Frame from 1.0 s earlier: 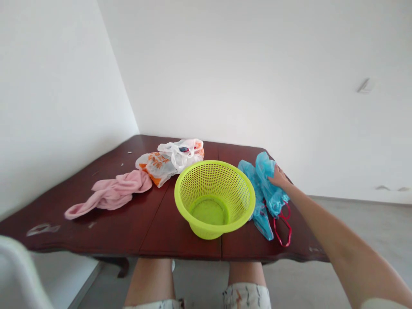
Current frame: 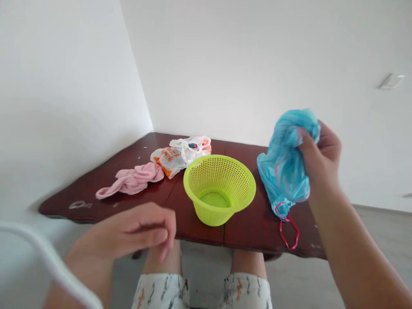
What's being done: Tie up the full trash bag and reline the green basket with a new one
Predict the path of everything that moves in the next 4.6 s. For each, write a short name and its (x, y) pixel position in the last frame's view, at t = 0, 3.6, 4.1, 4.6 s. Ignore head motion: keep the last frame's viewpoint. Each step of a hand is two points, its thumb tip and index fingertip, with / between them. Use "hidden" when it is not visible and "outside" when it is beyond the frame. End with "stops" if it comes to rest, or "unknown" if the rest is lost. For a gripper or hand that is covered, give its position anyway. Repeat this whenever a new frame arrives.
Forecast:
blue drawstring trash bag: (293, 148) (223, 170) (222, 177) (216, 183)
right hand: (279, 131)/(279, 138) (245, 158)/(246, 159) (245, 169)/(250, 175) (256, 193)/(258, 185)

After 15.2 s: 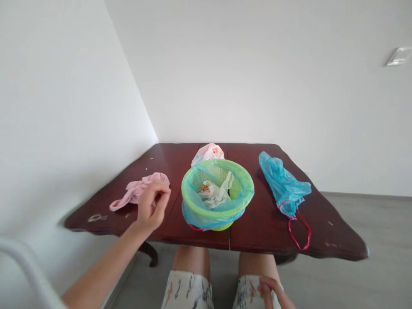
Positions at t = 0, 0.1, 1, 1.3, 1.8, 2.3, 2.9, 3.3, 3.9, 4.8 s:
blue drawstring trash bag: (216, 199) (216, 199) (212, 193) (214, 193) (212, 192) (214, 195) (214, 197) (218, 199) (219, 195) (220, 182)
left hand: (170, 192)/(173, 193) (177, 216)/(179, 213) (185, 215)/(186, 214) (182, 213)/(185, 211) (181, 198)/(183, 197) (188, 200)/(189, 200) (189, 189)/(190, 190) (181, 187)/(184, 188) (181, 185)/(184, 180) (188, 159)/(189, 157)

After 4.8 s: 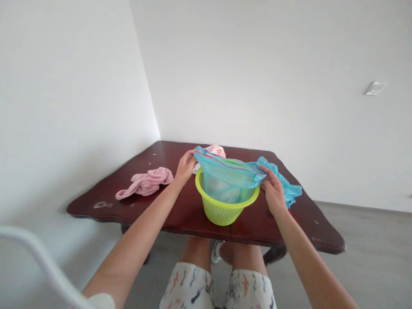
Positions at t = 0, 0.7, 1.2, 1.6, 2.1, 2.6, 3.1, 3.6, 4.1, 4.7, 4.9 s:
blue drawstring trash bag: (229, 176) (227, 178) (228, 176) (238, 185) (237, 194) (235, 193) (238, 193) (237, 186) (228, 192) stops
left hand: (200, 154)/(199, 154) (200, 145)/(201, 155) (199, 142)/(200, 154) (206, 178)/(220, 171) (225, 172)/(223, 171) (217, 169)/(216, 161) (215, 163)/(207, 161) (195, 162)/(193, 158) (192, 160)/(186, 158) (188, 160)/(183, 161) (189, 158)/(184, 159)
right hand: (261, 180)/(258, 166) (254, 172)/(255, 165) (260, 177)/(264, 168) (285, 221)/(280, 194) (275, 203)/(268, 198) (261, 192)/(251, 186) (268, 198)/(260, 196) (289, 197)/(285, 193) (270, 215)/(269, 208) (279, 209)/(276, 223) (290, 200)/(289, 217)

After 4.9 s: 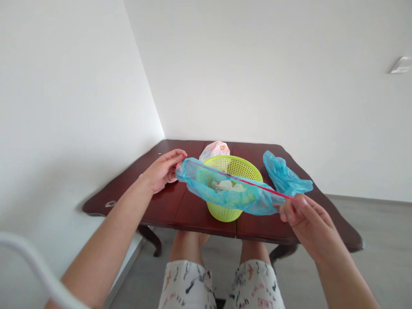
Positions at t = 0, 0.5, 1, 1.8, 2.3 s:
blue drawstring trash bag: (232, 189) (235, 188) (237, 177) (237, 188) (229, 176)
left hand: (188, 156)/(185, 158) (197, 149)/(191, 161) (183, 138)/(183, 148) (183, 154)/(207, 152) (181, 123)/(189, 125)
right hand: (298, 199)/(297, 216) (295, 186)/(297, 201) (305, 177)/(302, 187) (280, 194)/(276, 165) (296, 143)/(283, 133)

